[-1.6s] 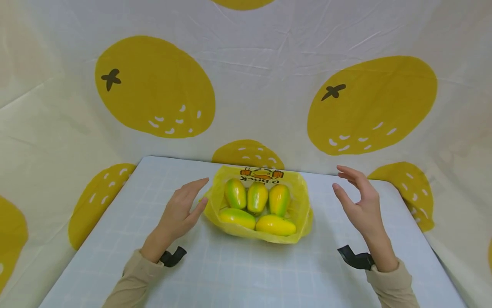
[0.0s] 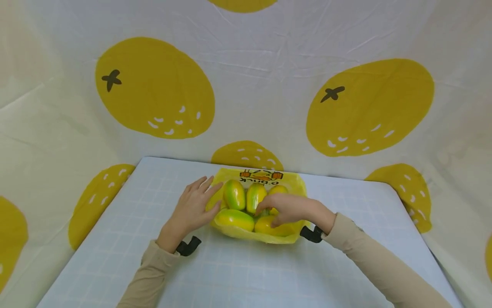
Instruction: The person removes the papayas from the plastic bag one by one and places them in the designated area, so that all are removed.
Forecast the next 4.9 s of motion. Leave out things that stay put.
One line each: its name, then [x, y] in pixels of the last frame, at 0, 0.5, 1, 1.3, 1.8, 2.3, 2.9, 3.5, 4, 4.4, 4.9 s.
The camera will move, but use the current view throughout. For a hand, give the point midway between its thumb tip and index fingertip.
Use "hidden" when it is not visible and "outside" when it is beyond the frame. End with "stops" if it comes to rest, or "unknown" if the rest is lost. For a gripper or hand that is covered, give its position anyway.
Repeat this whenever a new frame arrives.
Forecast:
yellow-green papaya: [272, 226] [271, 227] [271, 226] [270, 223] [271, 218] [274, 211] [282, 193] [314, 179] [339, 176] [341, 179] [336, 188]
right hand: [264, 223] [268, 232] [266, 229] [266, 225] [267, 218] [270, 208] [286, 187] [323, 170] [349, 168] [351, 172] [344, 180]

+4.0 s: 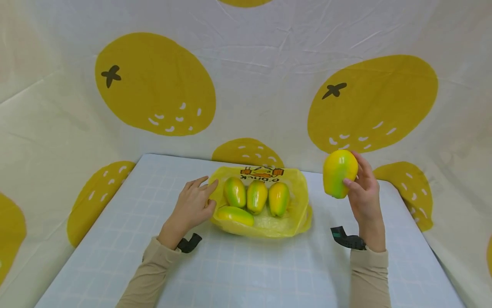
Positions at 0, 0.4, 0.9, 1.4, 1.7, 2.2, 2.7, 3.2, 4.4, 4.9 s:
yellow-green papaya: [340, 174] [342, 176] [337, 186] [332, 194] stops
right hand: [350, 166] [352, 170] [345, 178] [340, 186] [339, 187] [339, 187] [340, 187] [344, 184] [345, 170] [338, 165]

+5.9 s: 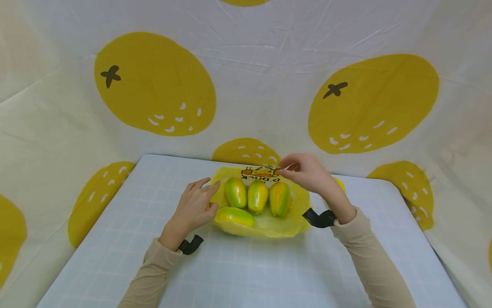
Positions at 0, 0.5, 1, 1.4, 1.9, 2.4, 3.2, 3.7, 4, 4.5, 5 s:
yellow-green papaya: [279, 198] [279, 198] [279, 198] [279, 200] [279, 200] [279, 199] [277, 195] [277, 192] [280, 192] [284, 190] [291, 188]
right hand: [279, 171] [262, 186] [275, 194] [274, 195] [275, 200] [275, 202] [274, 196] [275, 192] [277, 191] [283, 190] [294, 188]

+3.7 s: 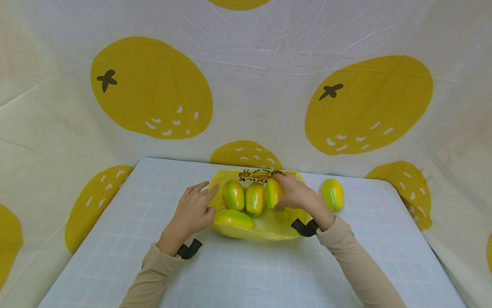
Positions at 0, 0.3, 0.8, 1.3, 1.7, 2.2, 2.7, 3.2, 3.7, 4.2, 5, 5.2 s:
yellow-green papaya: [274, 194] [277, 194] [281, 192] [288, 189] [297, 186] [308, 182] [331, 175] [353, 174] [365, 177] [369, 184] [360, 192] [357, 193]
right hand: [273, 193] [274, 193] [280, 192] [291, 189] [303, 187] [317, 186] [340, 180] [361, 178] [371, 180] [371, 184] [362, 192] [360, 193]

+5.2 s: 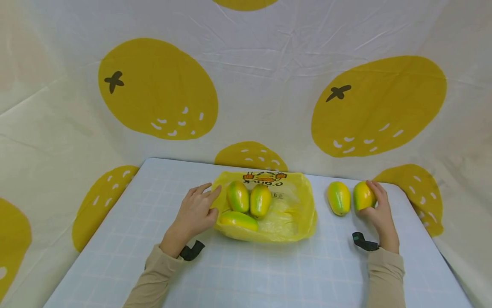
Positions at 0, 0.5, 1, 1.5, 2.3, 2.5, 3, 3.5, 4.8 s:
right hand: [367, 197] [366, 197] [365, 195] [368, 198] [374, 195] [376, 193] [379, 185] [374, 177] [273, 181]

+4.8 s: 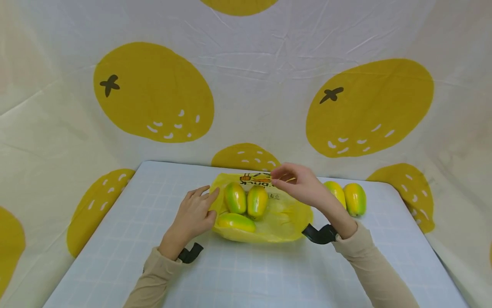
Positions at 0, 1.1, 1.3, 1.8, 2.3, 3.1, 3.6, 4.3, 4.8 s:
yellow-green papaya: [236, 223] [236, 223] [236, 223] [236, 225] [236, 226] [238, 222] [246, 214] [268, 205] [301, 189]
right hand: [270, 181] [235, 223] [235, 223] [234, 225] [234, 227] [237, 222] [245, 216] [270, 209] [305, 193]

